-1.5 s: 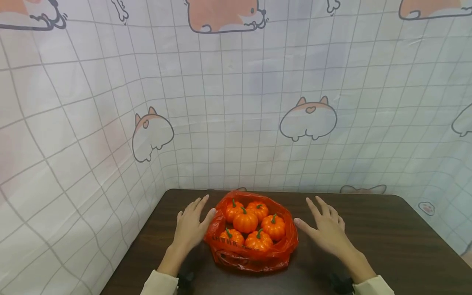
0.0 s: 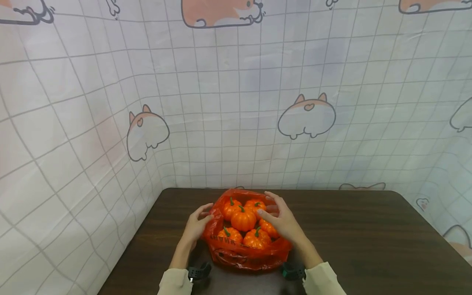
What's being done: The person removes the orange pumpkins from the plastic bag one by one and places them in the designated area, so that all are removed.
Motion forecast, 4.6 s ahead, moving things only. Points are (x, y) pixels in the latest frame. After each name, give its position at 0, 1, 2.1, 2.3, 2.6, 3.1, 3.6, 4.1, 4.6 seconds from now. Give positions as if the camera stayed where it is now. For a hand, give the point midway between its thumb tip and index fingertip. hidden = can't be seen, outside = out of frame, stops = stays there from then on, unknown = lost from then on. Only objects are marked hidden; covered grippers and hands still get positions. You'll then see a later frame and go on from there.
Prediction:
small orange pumpkin: (243, 219) (243, 219) (242, 219) (242, 219) (244, 218) (249, 214) (255, 209) (266, 206) (279, 205)
right hand: (259, 199) (247, 206) (244, 213) (244, 212) (244, 211) (247, 208) (253, 205) (264, 202) (277, 200)

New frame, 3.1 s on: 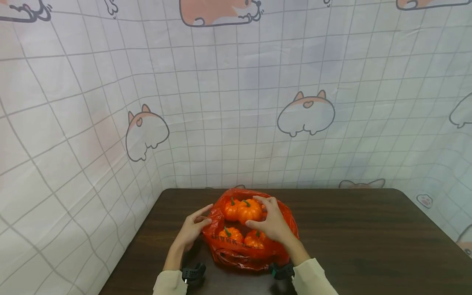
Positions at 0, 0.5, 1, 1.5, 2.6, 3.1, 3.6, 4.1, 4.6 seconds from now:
small orange pumpkin: (250, 212) (257, 208) (267, 204) (280, 203) (296, 197) (300, 197) (303, 200) (306, 203) (309, 207)
right hand: (248, 206) (255, 203) (265, 200) (278, 198) (294, 192) (298, 193) (301, 196) (304, 199) (306, 204)

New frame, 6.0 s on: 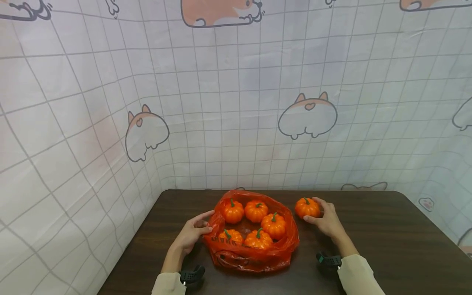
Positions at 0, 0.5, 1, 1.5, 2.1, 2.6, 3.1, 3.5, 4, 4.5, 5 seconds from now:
right hand: (305, 205) (305, 205) (305, 205) (309, 206) (311, 197) (291, 196) (274, 205) (263, 218) (261, 229) (259, 233) (258, 236)

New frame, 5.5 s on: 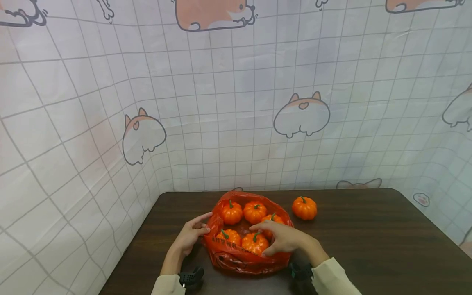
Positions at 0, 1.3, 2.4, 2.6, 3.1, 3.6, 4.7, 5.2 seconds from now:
small orange pumpkin: (255, 244) (255, 246) (266, 226) (268, 222) (273, 217) (277, 213) (292, 204) (306, 198)
right hand: (255, 238) (256, 242) (266, 219) (268, 216) (272, 212) (277, 208) (292, 199) (305, 193)

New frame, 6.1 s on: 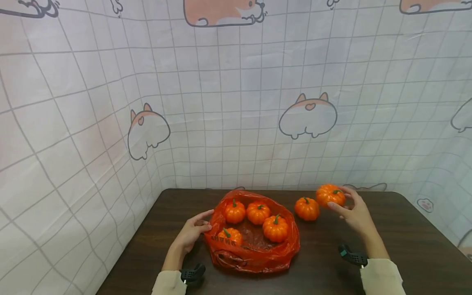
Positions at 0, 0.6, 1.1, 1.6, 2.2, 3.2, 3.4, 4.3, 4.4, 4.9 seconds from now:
small orange pumpkin: (330, 197) (334, 204) (335, 210) stops
right hand: (329, 193) (333, 200) (334, 205) (335, 205) (333, 204) (332, 203) (332, 203) (338, 191) (335, 188) (307, 187)

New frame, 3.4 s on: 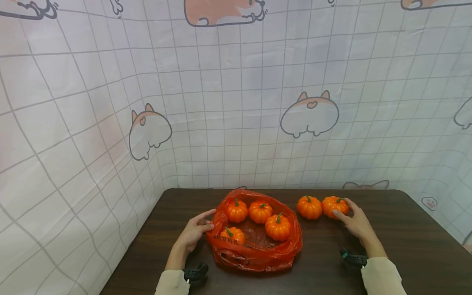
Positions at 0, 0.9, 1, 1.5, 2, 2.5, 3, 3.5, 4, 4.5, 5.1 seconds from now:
right hand: (335, 201) (340, 189) (337, 186) (309, 185) (285, 203) (279, 210) (277, 214) (275, 220) (274, 224) (273, 224) (274, 220)

